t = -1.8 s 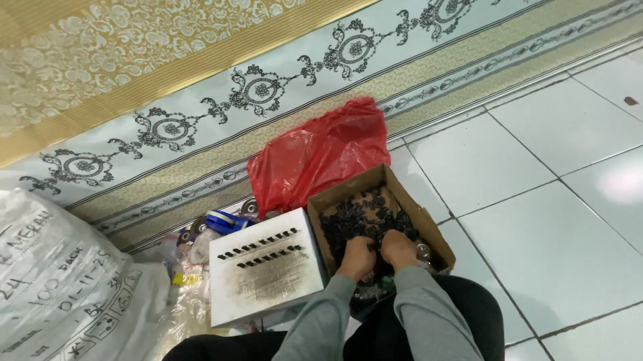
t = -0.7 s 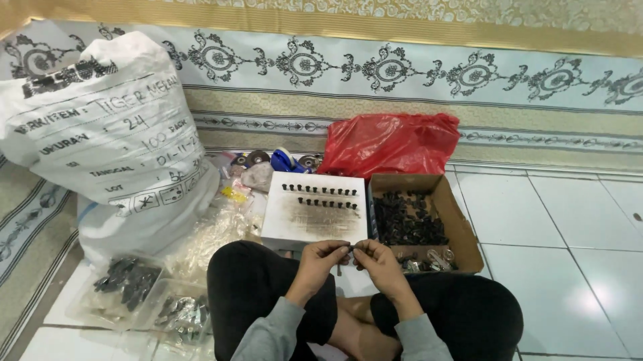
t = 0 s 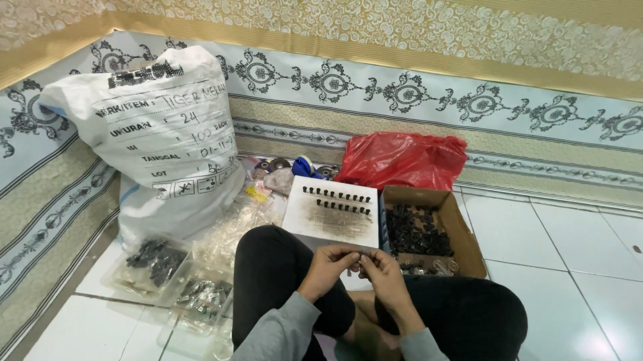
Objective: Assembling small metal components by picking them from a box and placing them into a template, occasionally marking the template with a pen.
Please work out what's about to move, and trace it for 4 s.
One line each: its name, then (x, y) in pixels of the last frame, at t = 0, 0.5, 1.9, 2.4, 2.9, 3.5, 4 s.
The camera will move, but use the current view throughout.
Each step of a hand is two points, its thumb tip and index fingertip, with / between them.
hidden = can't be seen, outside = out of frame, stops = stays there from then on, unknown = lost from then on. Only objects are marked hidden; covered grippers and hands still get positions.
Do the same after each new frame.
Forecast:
small black metal clip: (360, 257) (371, 255) (309, 198) (311, 204) stops
left hand: (359, 255)/(364, 251) (369, 258)/(371, 254) (302, 212)/(301, 199) (305, 215)/(302, 202) (335, 198)/(335, 191) (413, 244)/(413, 246) (418, 245)/(420, 242)
right hand: (361, 257)/(356, 256) (374, 259)/(370, 259) (312, 202)/(313, 199) (318, 200)/(318, 195) (421, 229)/(425, 228) (429, 254)/(427, 255) (430, 246)/(426, 251)

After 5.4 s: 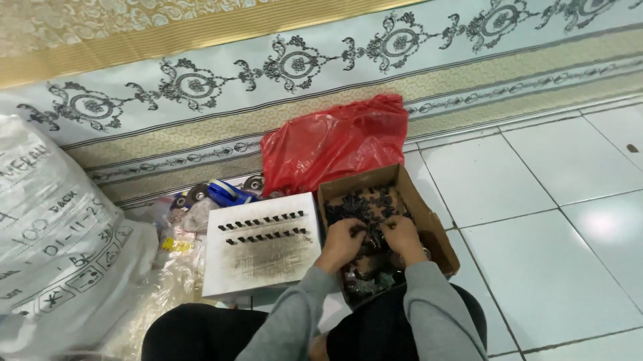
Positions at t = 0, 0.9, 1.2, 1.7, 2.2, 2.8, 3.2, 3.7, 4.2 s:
small black metal clip: (366, 230) (236, 237) (234, 236) (214, 232) (229, 235) (223, 241) (223, 242) stops
left hand: (363, 231)/(366, 225) (191, 253)/(195, 240) (188, 253)/(191, 241) (172, 245)/(170, 235) (154, 247)/(157, 239) (165, 245)/(169, 237) (168, 245)/(171, 237) (173, 245)/(177, 236) (209, 259)/(220, 253)
right hand: (383, 224)/(385, 223) (216, 245)/(217, 242) (207, 245)/(208, 242) (173, 246)/(174, 242) (204, 243)/(203, 238) (212, 246)/(214, 244) (215, 249)/(213, 240) (245, 304)/(243, 303) (319, 333)/(322, 340)

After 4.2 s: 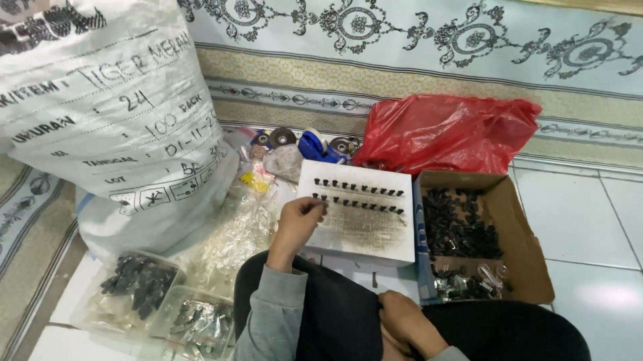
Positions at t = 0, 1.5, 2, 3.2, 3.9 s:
small black metal clip: hidden hidden hidden (456, 239) (437, 237)
left hand: (321, 207)/(329, 205) (454, 236)/(455, 235) (450, 223)/(450, 223) (462, 242)/(460, 238) (439, 244)/(436, 234)
right hand: (384, 308)/(384, 315) (469, 248)/(462, 250) (479, 243)/(470, 247) (467, 243)/(459, 246) (480, 232)/(475, 233)

